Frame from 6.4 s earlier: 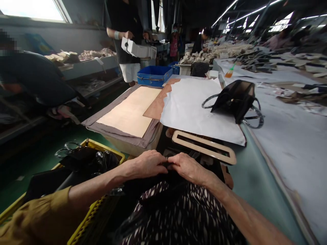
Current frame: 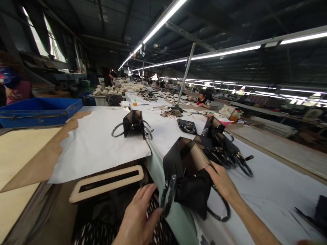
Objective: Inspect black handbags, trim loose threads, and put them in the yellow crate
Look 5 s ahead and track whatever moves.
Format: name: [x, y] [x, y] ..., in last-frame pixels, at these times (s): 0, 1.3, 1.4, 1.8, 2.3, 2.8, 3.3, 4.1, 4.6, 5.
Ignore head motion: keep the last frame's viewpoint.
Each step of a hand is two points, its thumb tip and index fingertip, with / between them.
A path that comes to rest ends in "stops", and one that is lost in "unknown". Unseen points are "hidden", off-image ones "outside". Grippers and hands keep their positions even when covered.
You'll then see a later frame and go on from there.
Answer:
black handbag with gold clasp: [188, 174] [184, 165] [180, 166] [182, 166] [112, 237] outside outside outside outside outside
left hand: [157, 210]/[157, 187] [169, 186]/[171, 192] [165, 185]/[167, 188] [167, 186]/[170, 183] outside outside outside outside outside outside

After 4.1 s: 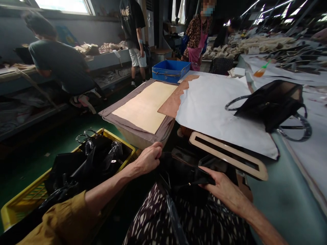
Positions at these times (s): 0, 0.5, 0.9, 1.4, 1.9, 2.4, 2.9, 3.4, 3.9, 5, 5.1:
black handbag with gold clasp: [183, 178] [185, 179] [185, 179] [184, 178] [183, 177] [182, 178] [179, 178] [177, 179] [175, 178] [176, 175] [175, 175]
left hand: [155, 162]/[161, 160] [169, 162]/[166, 164] [169, 159]/[164, 161] [170, 159]/[165, 162] [169, 160]/[164, 162] [169, 161]/[165, 163] [171, 162]/[167, 164] [172, 162]/[168, 164] [173, 163]/[167, 164] [156, 163]/[172, 155] [157, 162]/[172, 158]
right hand: [203, 181]/[195, 168] [203, 183]/[197, 168] [206, 189]/[197, 169] [206, 170]/[202, 169] [201, 166]/[198, 167] [199, 165]/[196, 167] [192, 164]/[190, 165] [184, 161]/[183, 161] [181, 159]/[180, 162] [178, 157]/[178, 160] [178, 158]/[178, 160]

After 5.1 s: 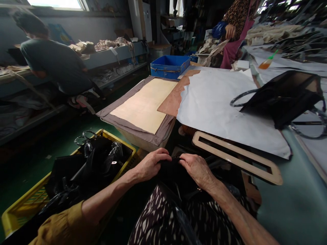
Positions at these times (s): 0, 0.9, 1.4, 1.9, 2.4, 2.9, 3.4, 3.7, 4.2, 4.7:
black handbag with gold clasp: [178, 181] [178, 182] [178, 182] [176, 181] [175, 182] [180, 180] [173, 178] [170, 179] [181, 207] [184, 205]
left hand: [157, 167]/[174, 162] [166, 160]/[165, 164] [166, 159]/[167, 159] [166, 159]/[170, 159] [166, 160]/[170, 163] [160, 145]/[162, 145] [166, 165]/[162, 146] [156, 162]/[162, 152] [164, 181]/[175, 171] [182, 182]/[186, 177]
right hand: [180, 161]/[180, 163] [178, 159]/[182, 165] [179, 159]/[183, 166] [176, 161]/[177, 162] [171, 160]/[172, 163] [176, 154]/[180, 160] [185, 151]/[184, 155] [189, 167]/[194, 175] [202, 200]/[216, 215] [206, 200]/[221, 215]

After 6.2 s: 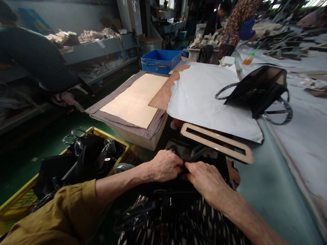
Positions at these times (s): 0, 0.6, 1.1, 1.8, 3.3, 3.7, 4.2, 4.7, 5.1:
black handbag with gold clasp: [174, 191] [170, 184] [169, 181] [170, 184] [166, 184] [165, 185] [167, 187] stops
left hand: [178, 170]/[176, 173] [150, 172]/[155, 159] [153, 160]/[155, 158] [164, 159]/[165, 159] [141, 171]/[148, 159] [147, 159]/[151, 163] [150, 161]/[152, 167] [158, 165]/[156, 170] [160, 163]/[155, 170]
right hand: [188, 173]/[188, 177] [182, 169]/[190, 178] [180, 168]/[190, 173] [180, 168]/[191, 176] [169, 162]/[173, 170] [168, 162]/[172, 171] [163, 163]/[165, 169] [161, 163]/[161, 167] [171, 166]/[166, 156]

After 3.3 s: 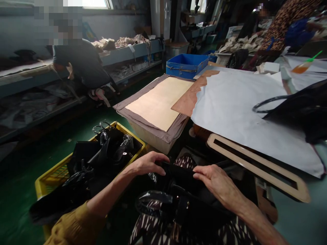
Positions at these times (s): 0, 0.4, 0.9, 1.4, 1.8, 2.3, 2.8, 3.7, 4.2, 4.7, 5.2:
black handbag with gold clasp: [190, 196] [189, 198] [191, 199] [190, 202] [191, 200] [203, 206] [215, 216] [211, 213] [212, 215] [213, 211] [211, 220]
left hand: [164, 175]/[170, 164] [172, 165]/[174, 169] [174, 167]/[173, 173] [182, 174]/[178, 177] [183, 172]/[177, 177] [194, 167]/[194, 166] [211, 239]/[209, 230] [204, 224]/[205, 204] [210, 222]/[207, 224] [213, 242]/[221, 225] outside
right hand: [195, 173]/[198, 183] [193, 173]/[197, 184] [186, 172]/[188, 179] [184, 172]/[183, 176] [196, 178]/[190, 166] [205, 182]/[205, 186] [204, 184]/[210, 193] [198, 183]/[197, 182] [197, 183]/[197, 182] [203, 185]/[208, 193] [204, 190]/[208, 202]

